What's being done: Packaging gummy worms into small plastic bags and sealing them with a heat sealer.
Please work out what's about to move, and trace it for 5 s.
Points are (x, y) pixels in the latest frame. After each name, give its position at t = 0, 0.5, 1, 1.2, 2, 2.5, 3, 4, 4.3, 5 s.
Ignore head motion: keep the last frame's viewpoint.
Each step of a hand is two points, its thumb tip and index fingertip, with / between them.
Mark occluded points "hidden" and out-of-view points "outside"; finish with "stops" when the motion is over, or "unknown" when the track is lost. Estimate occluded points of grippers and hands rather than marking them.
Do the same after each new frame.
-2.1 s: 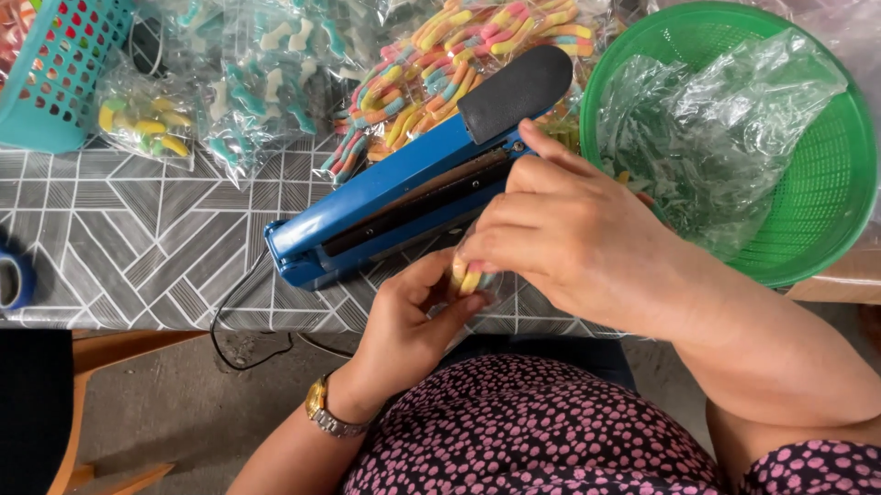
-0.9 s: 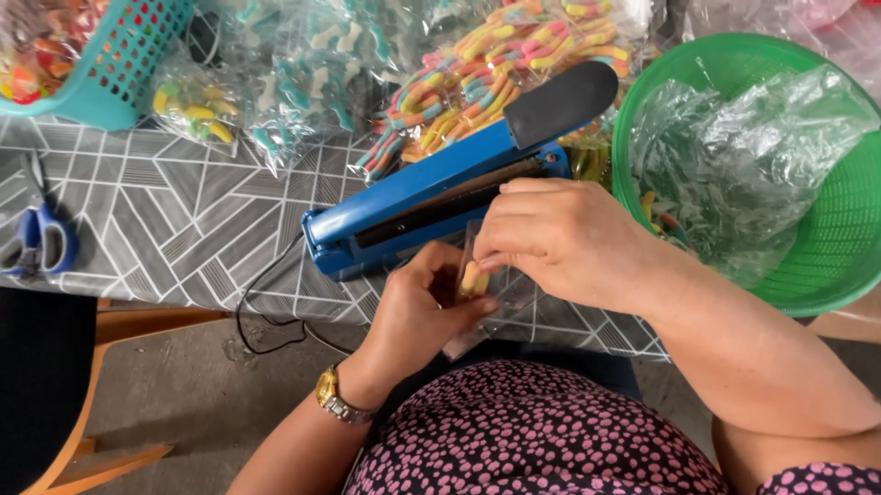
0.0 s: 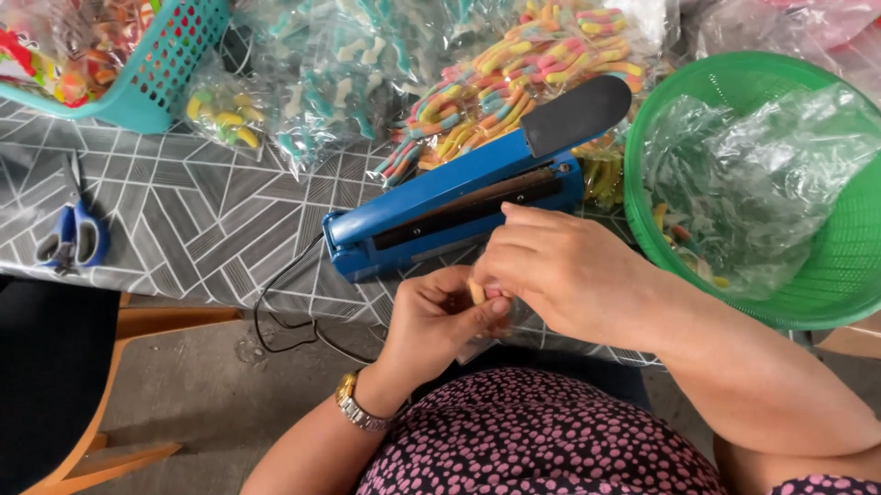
small clear plastic bag of gummy worms: (485, 305) (504, 334) (469, 340) (475, 324) (509, 328) (477, 352) (467, 290) (476, 300) (474, 292) (473, 291)
left hand: (507, 308)/(506, 297) (505, 344)/(503, 332) (477, 340)/(485, 357) (466, 340)/(484, 326) (501, 318)/(506, 307) (478, 327)/(474, 327) (497, 264)/(487, 277) (477, 251)/(481, 265) (490, 259)/(485, 269) (479, 270)/(487, 273)
right hand: (501, 270)/(487, 287) (741, 204)/(716, 191) (742, 224)/(695, 215) (750, 210)/(719, 189) (517, 303)/(522, 298) (513, 308)/(525, 290) (474, 238)/(470, 232) (461, 315)/(428, 232) (445, 292)/(428, 212) (448, 126)/(447, 116)

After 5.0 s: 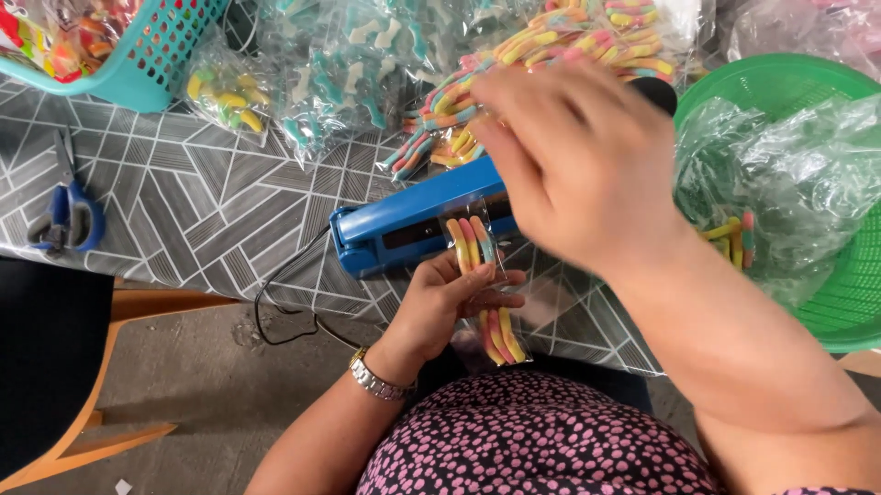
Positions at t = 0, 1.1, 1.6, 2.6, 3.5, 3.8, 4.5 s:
left hand: (494, 267)/(501, 270) (508, 277)/(511, 275) (494, 275)/(507, 278) (495, 277)/(503, 279) (499, 282)/(505, 275) (506, 276)/(502, 268) (494, 275)/(494, 260)
right hand: (479, 113)/(478, 101) (485, 130)/(500, 137) (474, 128)/(488, 124) (463, 127)/(493, 141) (471, 115)/(497, 131) (482, 108)/(511, 125) (519, 233)/(490, 204)

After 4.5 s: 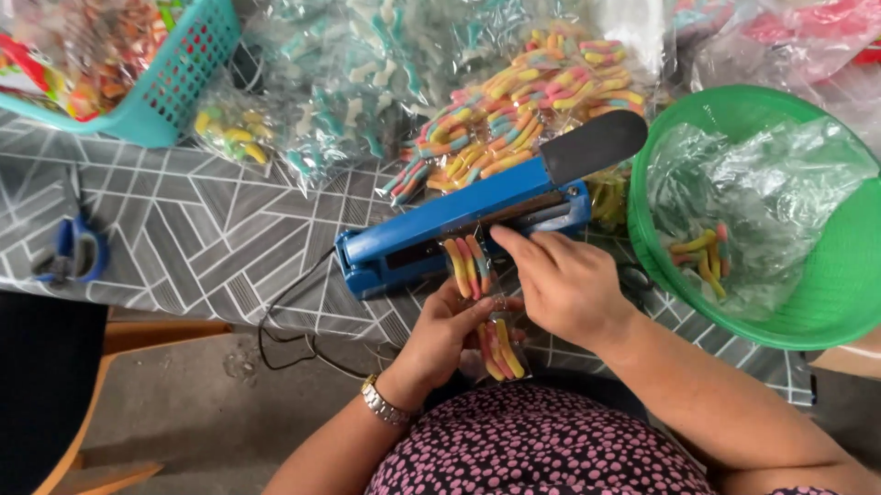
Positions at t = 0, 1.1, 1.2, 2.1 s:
right hand: (519, 253)/(490, 227) (522, 240)/(498, 219) (505, 240)/(477, 225) (468, 242)/(463, 234)

